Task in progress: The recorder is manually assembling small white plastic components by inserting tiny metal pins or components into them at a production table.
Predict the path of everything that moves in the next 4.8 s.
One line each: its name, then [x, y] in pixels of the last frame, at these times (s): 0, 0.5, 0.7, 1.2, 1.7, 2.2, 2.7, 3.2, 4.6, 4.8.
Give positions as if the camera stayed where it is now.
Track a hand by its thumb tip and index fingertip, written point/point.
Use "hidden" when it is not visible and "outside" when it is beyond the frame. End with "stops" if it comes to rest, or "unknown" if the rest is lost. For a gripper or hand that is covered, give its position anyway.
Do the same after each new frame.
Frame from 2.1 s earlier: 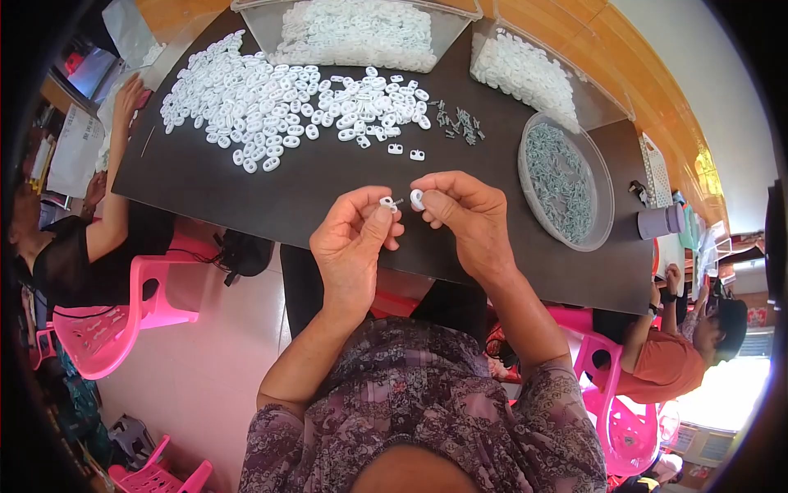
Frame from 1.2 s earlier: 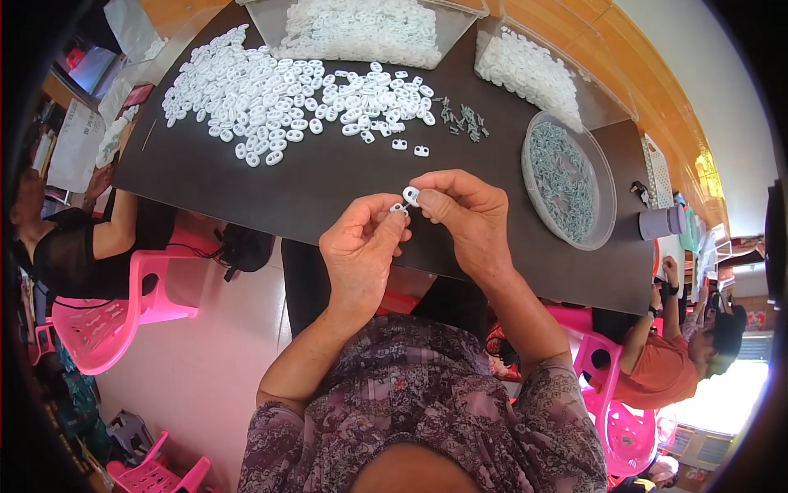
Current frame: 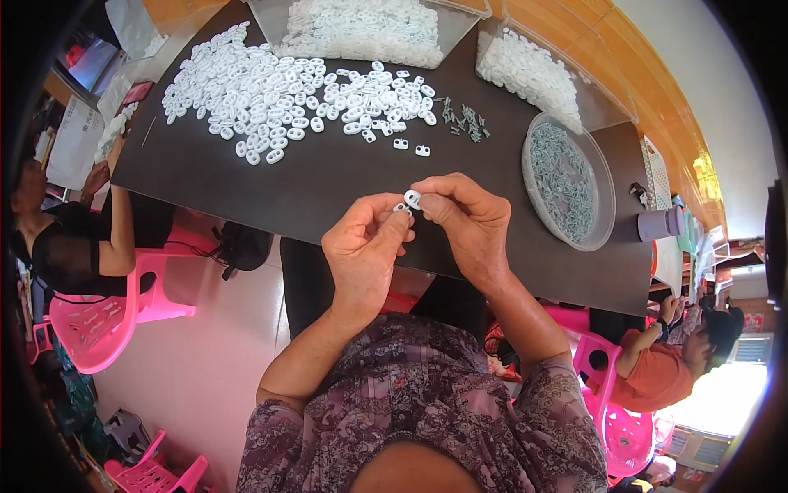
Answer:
white plastic two-hole insert: [401, 208] [403, 210] [402, 212] [408, 212] [408, 219] [405, 219] [409, 230] [413, 237] [435, 257] hidden
white oval plastic shell: [412, 198] [407, 201] [405, 204] [411, 202] [408, 207] [407, 209] [410, 221] [415, 228] [436, 251] [434, 247]
left hand: [405, 211]/[406, 200] [406, 211]/[403, 192] [400, 211]/[398, 191] [397, 207]/[401, 188] [397, 211]/[401, 192] [393, 215]/[397, 193] [397, 225]/[402, 205] [398, 233]/[404, 217] [424, 261]/[419, 240] [423, 253]/[420, 237]
right hand: [426, 198]/[418, 187] [421, 203]/[412, 193] [420, 207]/[410, 194] [419, 219]/[416, 189] [416, 227]/[413, 195] [410, 226]/[413, 197] [411, 231]/[417, 205] [408, 245]/[420, 210] [424, 259]/[440, 235] [426, 254]/[440, 232]

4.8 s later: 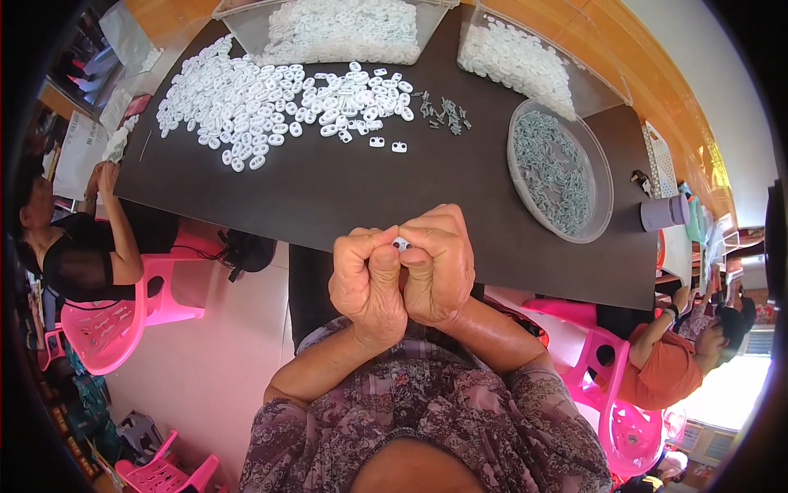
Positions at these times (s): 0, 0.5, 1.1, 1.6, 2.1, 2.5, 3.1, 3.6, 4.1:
white plastic two-hole insert: [377, 142] [377, 142] hidden hidden hidden hidden hidden [370, 201] [371, 203]
left hand: [389, 251]/[389, 235] [367, 153]/[374, 142] [376, 154]/[378, 152] [367, 162]/[378, 153] [369, 180]/[368, 171] [369, 189]/[366, 183] [371, 195]/[367, 188] [373, 199]/[373, 191] [374, 209]/[371, 189]
right hand: [392, 251]/[405, 229] [516, 85]/[515, 74] [541, 21]/[540, 17] [450, 121]/[446, 113] [445, 132]/[443, 124] [440, 137]/[437, 132] [439, 134]/[434, 129] [440, 144]/[431, 140] [411, 201]/[408, 191]

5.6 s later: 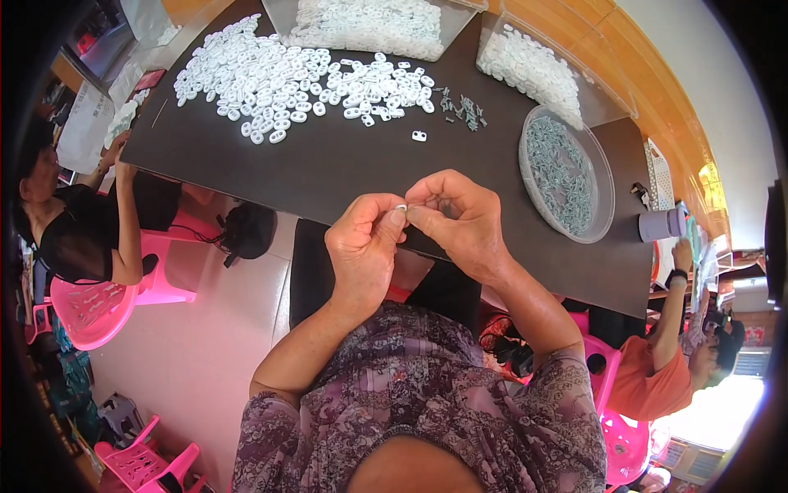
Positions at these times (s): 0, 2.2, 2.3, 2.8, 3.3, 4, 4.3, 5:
white plastic two-hole insert: [401, 208] [391, 169] [392, 172] [394, 184] [399, 193] [401, 196] [404, 195] [407, 200]
white oval plastic shell: hidden [415, 177] [413, 179] [420, 181] [421, 184] [415, 190] [409, 190] [408, 191]
tiny metal spring: [406, 207] [401, 170] [402, 174] [405, 185] [408, 191] hidden hidden hidden
left hand: [403, 211]/[404, 206] [384, 167]/[391, 164] [389, 170]/[395, 167] [388, 182]/[394, 177] [400, 195]/[400, 180] [404, 199]/[402, 186] [406, 197]/[404, 178] [399, 194]/[402, 178]
right hand: [412, 214]/[413, 199] [426, 181]/[422, 167] [423, 183]/[421, 170] [426, 182]/[418, 168] [429, 184]/[420, 171] [427, 189]/[417, 176] [425, 192]/[417, 182] [415, 209]/[413, 181]

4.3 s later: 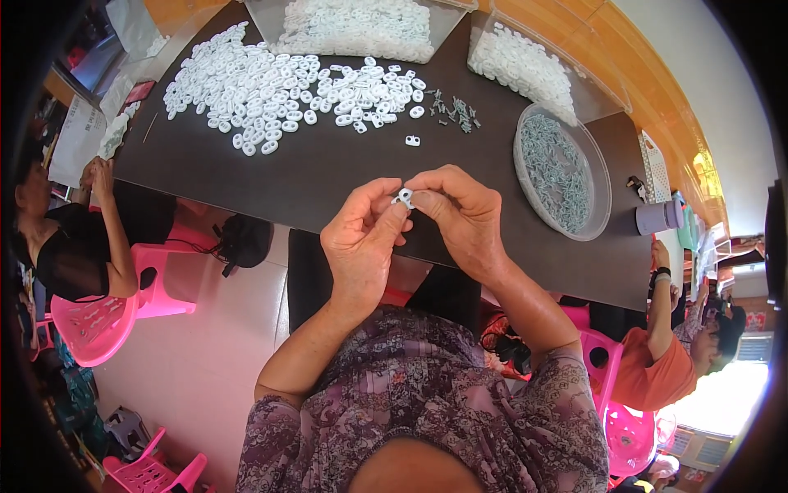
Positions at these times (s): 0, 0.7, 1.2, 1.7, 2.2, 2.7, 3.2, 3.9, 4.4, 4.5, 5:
white plastic two-hole insert: [400, 202] [403, 206] [405, 210] [404, 215] [404, 220] [402, 225] [399, 230] stops
white oval plastic shell: [405, 196] [404, 198] [404, 200] [403, 204] [405, 211] [404, 215] [399, 219] [396, 226] stops
left hand: [402, 203]/[399, 185] [395, 201]/[397, 184] [391, 201]/[396, 184] [393, 209]/[394, 184] [390, 215]/[397, 199] [388, 218]/[395, 201] [385, 224]/[389, 202] [388, 231]/[386, 207] stops
right hand: [421, 197]/[413, 188] [412, 215]/[408, 187] [408, 217]/[410, 186] [406, 223]/[410, 190] [404, 226]/[412, 196] [400, 234]/[411, 202] [396, 238]/[406, 202] [409, 230]/[403, 210] [410, 231]/[403, 212] [410, 232]/[402, 210] [399, 245]/[403, 209]

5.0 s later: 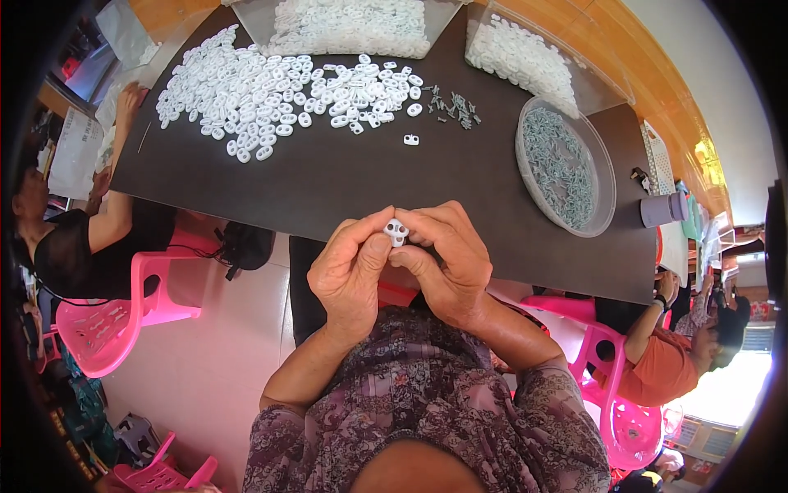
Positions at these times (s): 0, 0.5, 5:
right hand: [401, 248]/[403, 213] [388, 250]/[397, 214] [732, 339]/[736, 316]

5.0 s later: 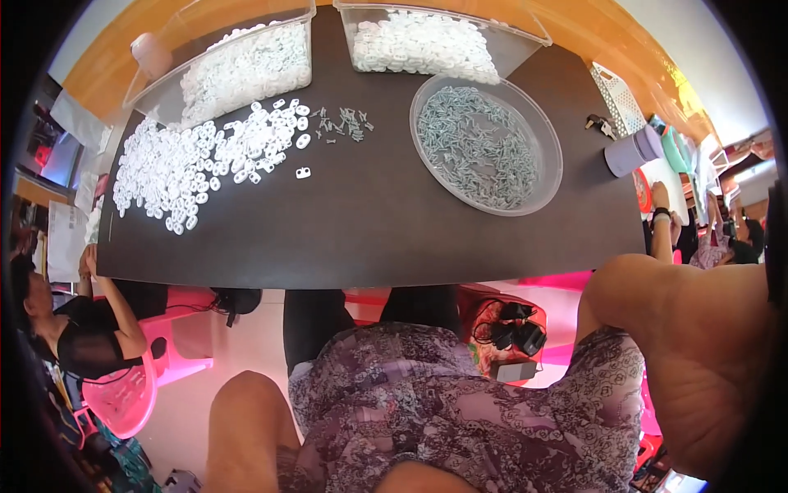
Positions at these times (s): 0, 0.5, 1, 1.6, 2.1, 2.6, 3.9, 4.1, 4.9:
white plastic two-hole insert: [303, 173] [303, 173] [303, 173] [303, 173] [307, 175] [286, 215] [286, 219] [285, 214] hidden
tiny metal spring: hidden hidden hidden hidden hidden hidden [335, 140] [326, 161] [315, 177]
right hand: [740, 300]/[741, 269] [741, 286]/[739, 265] [732, 262]/[727, 243] [318, 178]/[306, 166] [315, 172]/[311, 166] [292, 210]/[296, 210] [342, 138]/[347, 138] [334, 158]/[341, 157] [322, 178]/[324, 176]

